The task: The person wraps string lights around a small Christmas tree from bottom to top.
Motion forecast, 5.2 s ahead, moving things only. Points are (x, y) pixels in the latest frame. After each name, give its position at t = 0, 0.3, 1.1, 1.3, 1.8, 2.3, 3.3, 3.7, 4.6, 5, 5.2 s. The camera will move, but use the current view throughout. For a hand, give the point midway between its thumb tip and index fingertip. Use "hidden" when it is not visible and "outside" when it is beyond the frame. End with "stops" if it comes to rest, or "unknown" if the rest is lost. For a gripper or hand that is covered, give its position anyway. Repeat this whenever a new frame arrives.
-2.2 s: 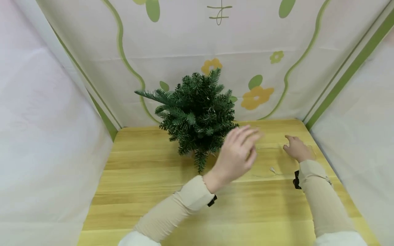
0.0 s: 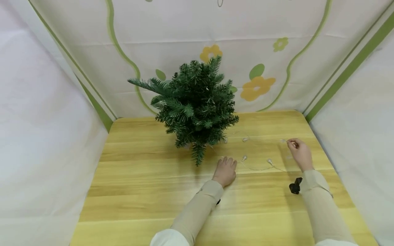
string lights with clear bulbs: (263, 152) (258, 153) (244, 157) hidden (250, 156) (243, 157) (240, 158) (243, 157) (245, 154) (244, 151) (242, 149)
left hand: (236, 168) (238, 162) (255, 144) (259, 145) (264, 148) (260, 147) (238, 150) (235, 150) (243, 153) (240, 139) (240, 136)
right hand: (289, 142) (288, 139) (282, 138) (281, 139) (272, 142) (277, 147) (295, 141) (298, 131) (276, 116) (267, 118) (266, 118)

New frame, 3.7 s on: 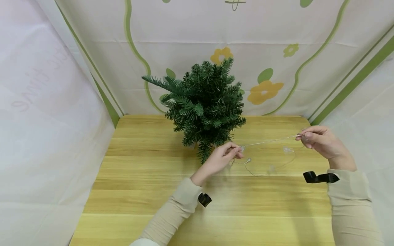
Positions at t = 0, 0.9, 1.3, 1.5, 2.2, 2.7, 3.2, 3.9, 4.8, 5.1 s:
string lights with clear bulbs: (268, 152) (265, 147) (260, 145) (259, 144) (258, 137) (258, 130) (261, 130) (253, 138) (228, 137) (222, 140)
left hand: (242, 151) (250, 154) (248, 140) (248, 137) (243, 127) (235, 126) (244, 134) (235, 139) (208, 143) (212, 151)
right hand: (306, 135) (285, 119) (277, 121) (275, 121) (283, 125) (303, 119) (308, 113) (306, 121) (274, 119) (263, 119)

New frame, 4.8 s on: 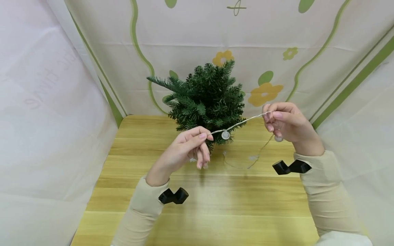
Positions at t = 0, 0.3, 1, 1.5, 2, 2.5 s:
string lights with clear bulbs: (229, 134) (223, 137) (218, 128) (213, 115) (218, 92) (220, 82)
left hand: (210, 139) (214, 147) (200, 135) (181, 120) (177, 101) (171, 90)
right hand: (273, 117) (262, 117) (261, 120) (262, 113) (273, 85) (273, 75)

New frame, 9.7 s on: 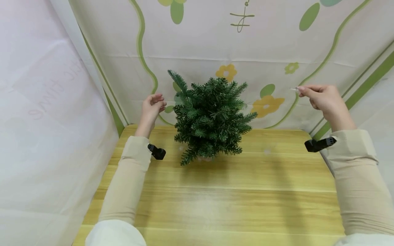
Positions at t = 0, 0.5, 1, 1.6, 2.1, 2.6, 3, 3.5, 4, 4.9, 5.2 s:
string lights with clear bulbs: (280, 96) (272, 105) (269, 113) (256, 123) (244, 129) (239, 135) (239, 135) (240, 136) (242, 131) (247, 132) (250, 128)
left hand: (162, 97) (166, 101) (180, 104) (222, 128) (238, 134) (239, 135) (239, 135) (240, 135) (235, 134) (231, 136) (231, 134)
right hand: (299, 89) (289, 105) (277, 114) (263, 123) (252, 130) (247, 133) (247, 134) (247, 134) (255, 139) (278, 140) (284, 127)

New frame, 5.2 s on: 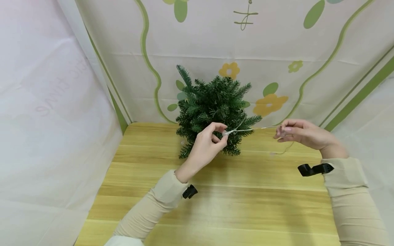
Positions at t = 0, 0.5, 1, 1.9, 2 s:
string lights with clear bulbs: (249, 130) (259, 122) (262, 125) (245, 134) (245, 132)
left hand: (228, 134) (237, 138) (238, 134) (239, 135) (237, 137)
right hand: (286, 133) (289, 112) (278, 118) (251, 128) (250, 132)

